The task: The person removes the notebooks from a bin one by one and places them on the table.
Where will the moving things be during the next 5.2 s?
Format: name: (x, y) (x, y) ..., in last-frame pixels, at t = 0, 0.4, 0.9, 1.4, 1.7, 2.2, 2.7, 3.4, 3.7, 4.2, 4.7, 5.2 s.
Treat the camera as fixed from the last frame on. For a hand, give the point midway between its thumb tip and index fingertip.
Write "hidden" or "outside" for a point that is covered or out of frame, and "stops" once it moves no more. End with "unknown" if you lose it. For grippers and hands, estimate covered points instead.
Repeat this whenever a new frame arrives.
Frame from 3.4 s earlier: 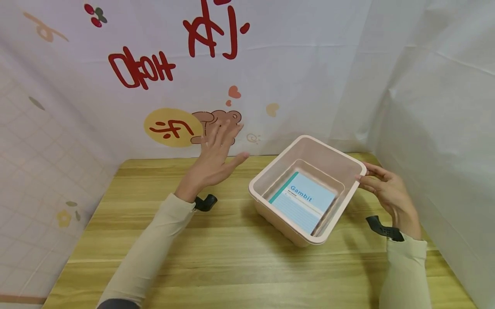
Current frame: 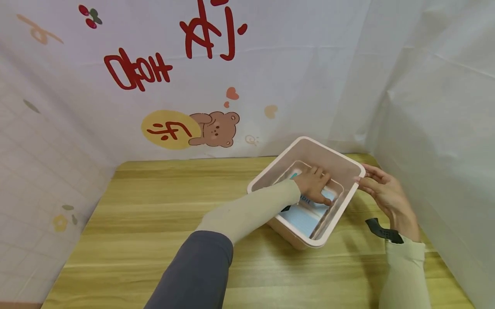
light blue Gambit notebook: (300, 205) (300, 205) (300, 206) (300, 204) (301, 203) (302, 200) (306, 196) (309, 181) (308, 172) (303, 156) (277, 136) (233, 144)
left hand: (332, 193) (331, 198) (331, 195) (333, 193) (334, 191) (332, 189) (337, 186) (343, 170) (342, 159) (339, 135) (306, 108) (255, 113)

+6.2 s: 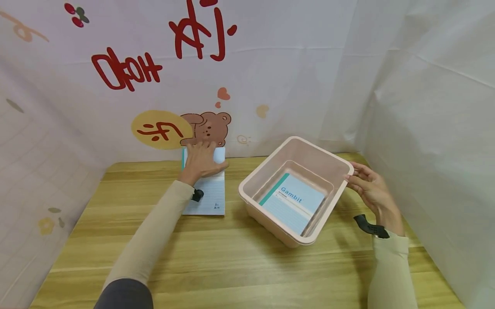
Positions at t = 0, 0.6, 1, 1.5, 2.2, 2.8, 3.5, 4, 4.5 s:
left hand: (222, 153) (225, 163) (228, 167) (231, 162) (248, 147) (269, 141) (309, 143) (327, 158) (324, 168)

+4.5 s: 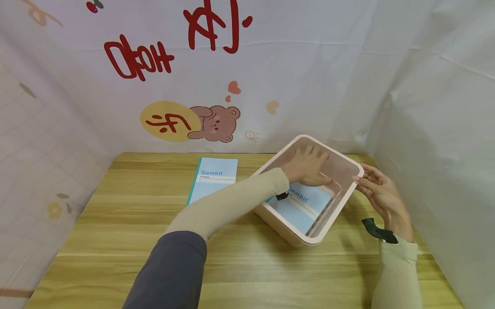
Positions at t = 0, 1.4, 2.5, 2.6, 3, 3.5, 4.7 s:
light blue Gambit notebook: (297, 202) (297, 202) (298, 200) (298, 200) (298, 196) (299, 192) (307, 179)
left hand: (334, 168) (330, 192) (328, 188) (327, 188) (328, 186) (331, 182) (344, 168)

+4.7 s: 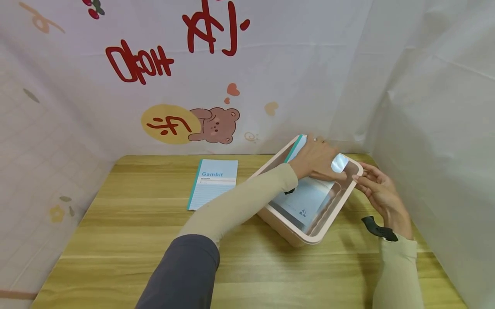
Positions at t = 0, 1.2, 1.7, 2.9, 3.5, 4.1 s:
light blue Gambit notebook: (306, 179) (293, 146) (264, 142) (183, 165) (164, 174) (167, 180)
left hand: (343, 167) (325, 113) (291, 111) (202, 134) (183, 147) (185, 155)

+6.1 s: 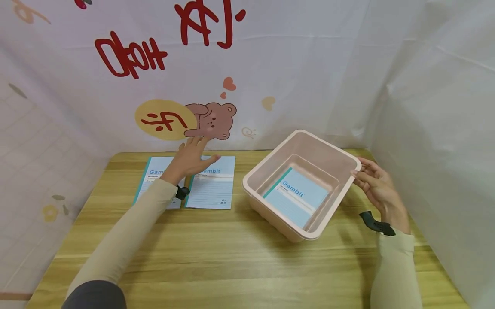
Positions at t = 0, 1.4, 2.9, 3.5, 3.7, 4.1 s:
left hand: (216, 147) (288, 127) (335, 164) (326, 172) (328, 176) (329, 182)

